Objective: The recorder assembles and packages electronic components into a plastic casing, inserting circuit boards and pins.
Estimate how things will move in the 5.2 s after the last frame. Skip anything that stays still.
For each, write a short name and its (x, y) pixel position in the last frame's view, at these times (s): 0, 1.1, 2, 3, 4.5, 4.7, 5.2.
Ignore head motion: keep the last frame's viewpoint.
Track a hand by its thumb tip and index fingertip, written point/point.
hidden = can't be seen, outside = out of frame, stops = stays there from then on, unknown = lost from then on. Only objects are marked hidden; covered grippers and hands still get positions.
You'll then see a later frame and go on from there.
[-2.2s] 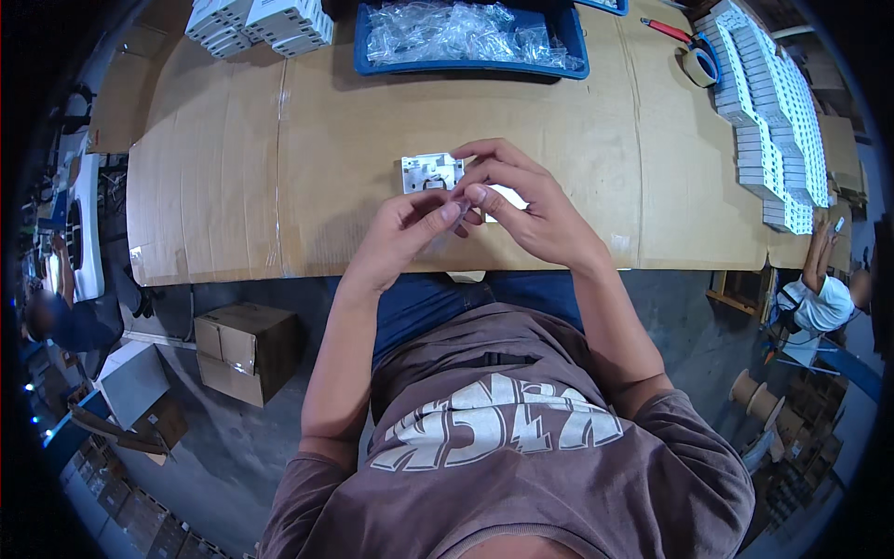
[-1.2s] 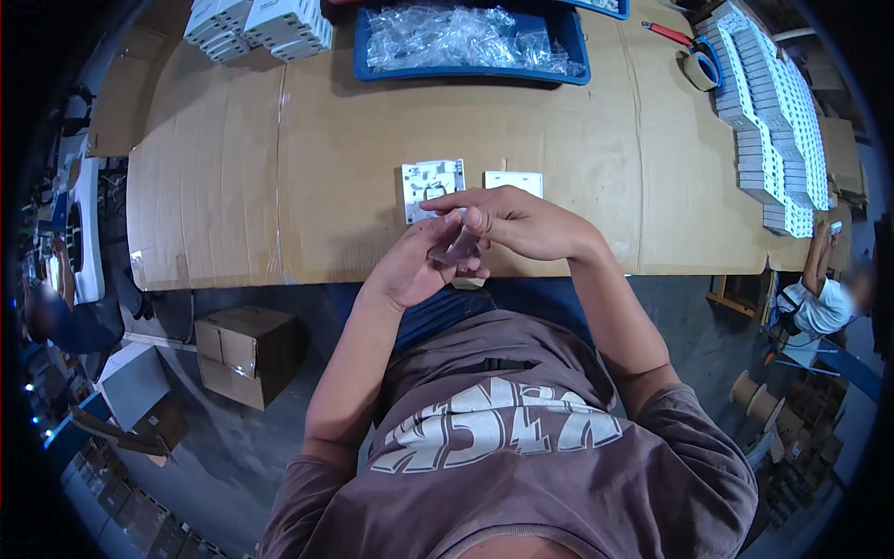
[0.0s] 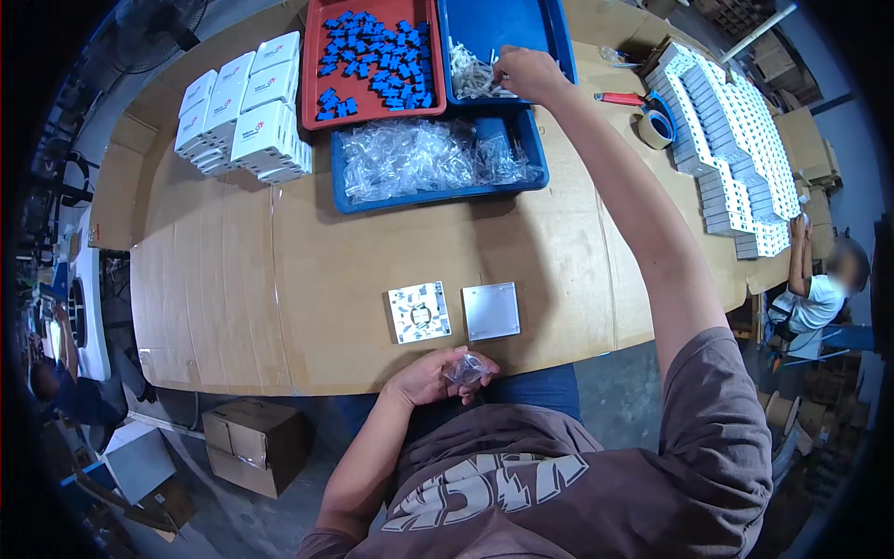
small clear zip bag: (465, 370) (469, 367) (462, 370) (455, 335) (466, 349) stops
small metal screw: hidden hidden (510, 71) (455, 323) hidden hidden hidden
left hand: (462, 346)/(493, 369) (462, 343)/(493, 366) (455, 345)/(488, 364) (435, 310)/(466, 306) (449, 327)/(489, 341) (451, 331)/(490, 342) (443, 330)/(484, 339)
right hand: (506, 79)/(500, 78) (497, 75)/(488, 67) (524, 66)/(519, 55) (463, 320)/(461, 321) (516, 107)/(515, 103) (516, 80)/(517, 75) (513, 61)/(521, 61)

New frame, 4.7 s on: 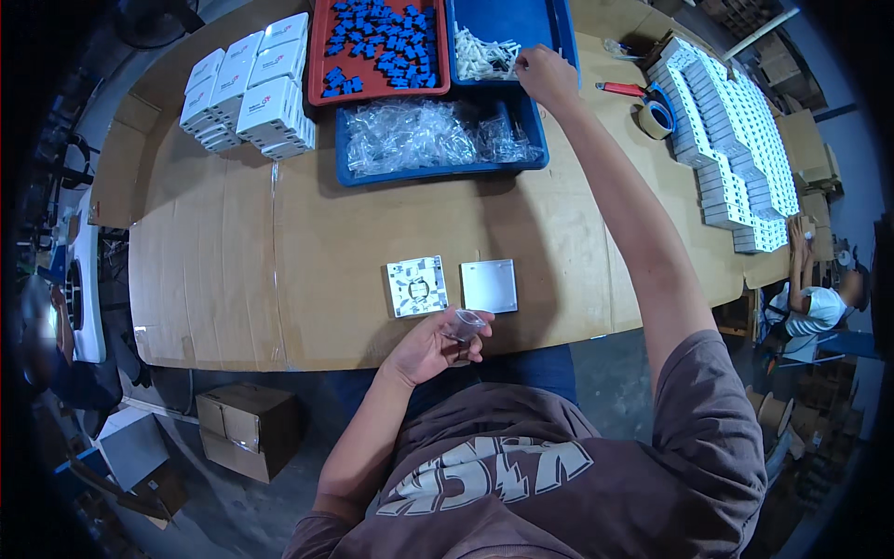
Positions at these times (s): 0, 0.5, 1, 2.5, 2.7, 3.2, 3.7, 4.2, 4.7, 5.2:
small clear zip bag: (464, 326) (461, 320) (466, 320) (447, 315) (444, 316) (446, 314) (451, 309) (464, 316) stops
white wall plug: hidden hidden hidden (453, 298) (449, 306) (448, 316) (448, 324) (461, 331) stops
left hand: (449, 306)/(488, 319) (441, 304)/(481, 315) (444, 300)/(485, 310) (427, 293)/(464, 285) (428, 294)/(465, 286) (427, 293)/(461, 281) (426, 292)/(463, 292) (441, 299)/(481, 303) stops
right hand: (519, 65)/(520, 60) (517, 47)/(524, 47) (509, 56)/(504, 47) (465, 300)/(458, 292) (456, 302)/(453, 305) (445, 304)/(446, 307) (456, 265)/(451, 264) (513, 56)/(509, 55) (504, 55)/(498, 57) (501, 56)/(500, 57)

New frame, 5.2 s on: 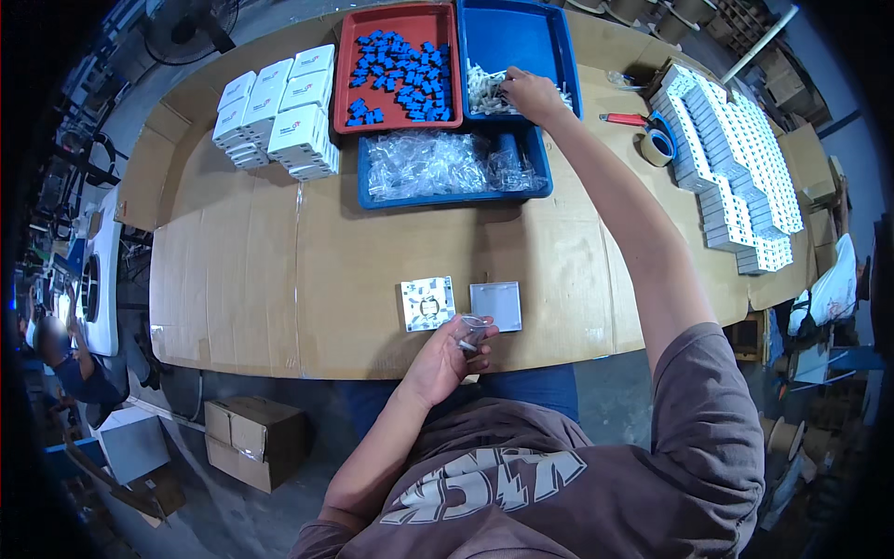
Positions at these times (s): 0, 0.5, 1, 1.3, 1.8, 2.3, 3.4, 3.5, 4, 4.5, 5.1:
small clear zip bag: (471, 333) (463, 332) (450, 310) (448, 319) (450, 324) (449, 325) (452, 290) (455, 293) (453, 297) (449, 293) (452, 315)
white wall plug: (467, 345) (461, 345) (447, 325) (447, 331) (448, 335) (450, 335) (459, 309) (459, 310) (455, 315) (452, 311) (453, 328)
small metal screw: hidden (515, 100) (458, 274) (449, 308) hidden hidden hidden hidden hidden hidden hidden
white wall plug: hidden hidden hidden hidden hidden hidden hidden hidden (540, 72) (490, 219) hidden
left hand: (452, 317)/(486, 321) (445, 316)/(481, 319) (421, 294)/(463, 286) (423, 299)/(463, 292) (431, 308)/(463, 299) (429, 306)/(460, 302) (423, 277)/(475, 264) (427, 280)/(477, 266) (424, 284)/(471, 275) (422, 278)/(470, 268) (430, 294)/(470, 285)
right hand: (510, 91)/(509, 92) (523, 99)/(524, 97) (468, 268)/(463, 256) (461, 297)/(458, 292) (460, 323)/(452, 314) (460, 329)/(453, 322) (531, 78)/(535, 79) (532, 79)/(536, 81) (535, 73)/(537, 68) (500, 221)/(484, 215) (470, 295)/(466, 285)

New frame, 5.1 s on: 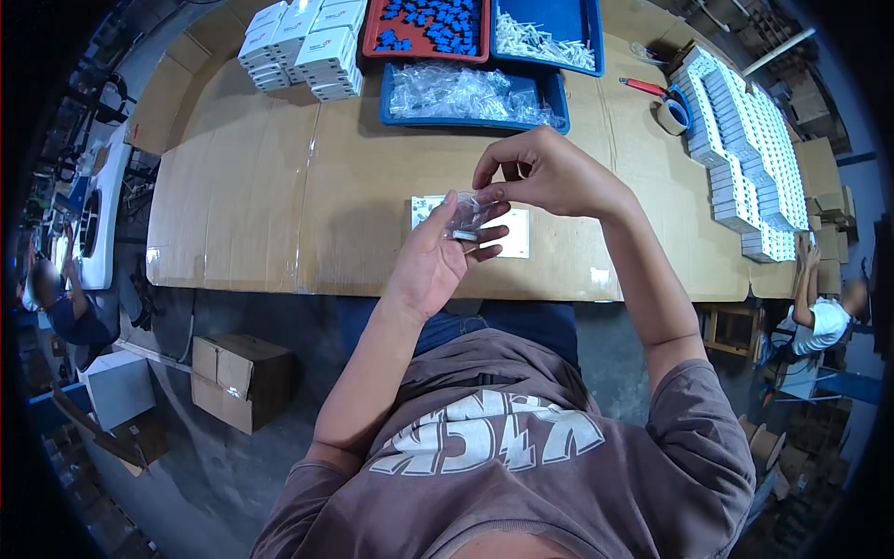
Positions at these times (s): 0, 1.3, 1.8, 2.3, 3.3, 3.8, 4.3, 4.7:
thin clear sleeve: hidden hidden hidden (551, 10) (466, 212) hidden hidden hidden
left hand: (445, 195)/(485, 194) (446, 206)/(478, 203) (449, 214)/(486, 219) (445, 213)/(482, 218) (435, 199)/(473, 201) (440, 208)/(476, 210) (451, 224)/(448, 210) (440, 226)/(437, 216)
right hand: (486, 196)/(482, 187) (474, 194)/(463, 196) (539, 37)/(539, 36) (547, 22)/(538, 18) (478, 208)/(466, 197) (478, 229)/(476, 214) (477, 211)/(477, 172) (475, 215)/(474, 192)

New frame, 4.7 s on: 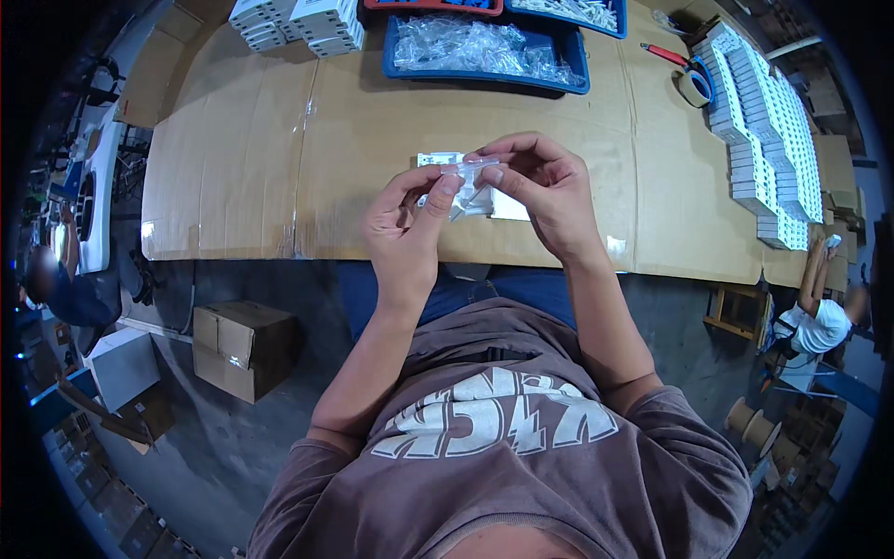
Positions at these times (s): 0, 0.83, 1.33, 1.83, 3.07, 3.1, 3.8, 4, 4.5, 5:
left hand: (450, 185)/(446, 173) (449, 182)/(446, 175) (452, 186)/(449, 179) (457, 187)/(453, 178) (446, 185)/(454, 175) (444, 184)/(452, 175) (450, 190)/(450, 178) (450, 191)/(449, 172) (454, 194)/(443, 176) (464, 198)/(455, 175)
right hand: (490, 174)/(488, 148) (486, 174)/(479, 164) (477, 179)/(471, 169) (473, 185)/(468, 176) (489, 193)/(488, 172) (489, 192)/(488, 168) (482, 187)/(481, 154) (480, 192)/(477, 169) (475, 199)/(470, 173) (482, 188)/(478, 161)

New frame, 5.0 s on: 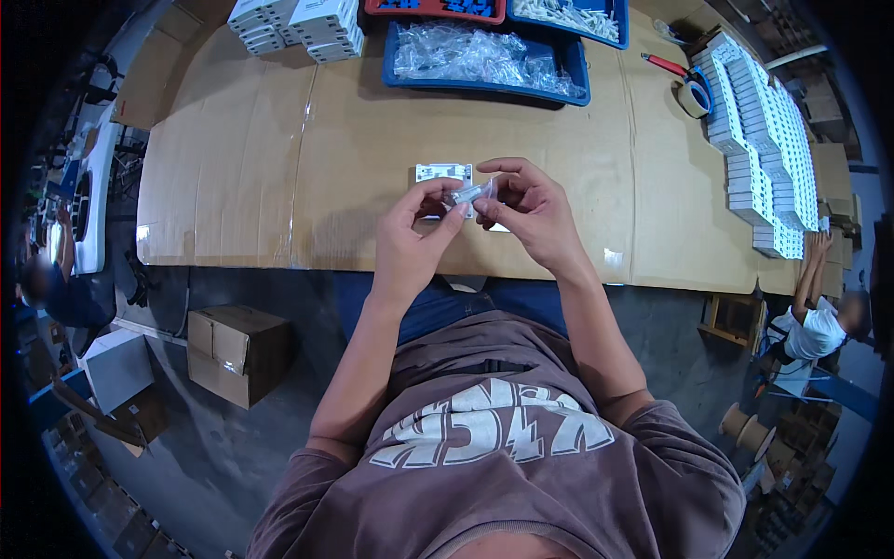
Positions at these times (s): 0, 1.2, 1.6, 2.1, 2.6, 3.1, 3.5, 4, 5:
small clear zip bag: (469, 196) (446, 197) (442, 197) (451, 200) (445, 195) stops
blue plastic connector: hidden hidden hidden hidden hidden hidden hidden outside (462, 151)
left hand: (464, 212)/(454, 188) (431, 197)/(430, 185) (430, 204)/(425, 194) (439, 229)/(432, 208) (442, 233)/(430, 194) (449, 233)/(415, 169) (449, 232)/(422, 169) (448, 229)/(418, 170) (448, 224)/(416, 158)
right hand: (482, 202)/(478, 175) (463, 199)/(465, 186) (463, 204)/(464, 198) (480, 204)/(478, 202) (499, 185)/(498, 177) outside outside outside (464, 165)/(458, 135)

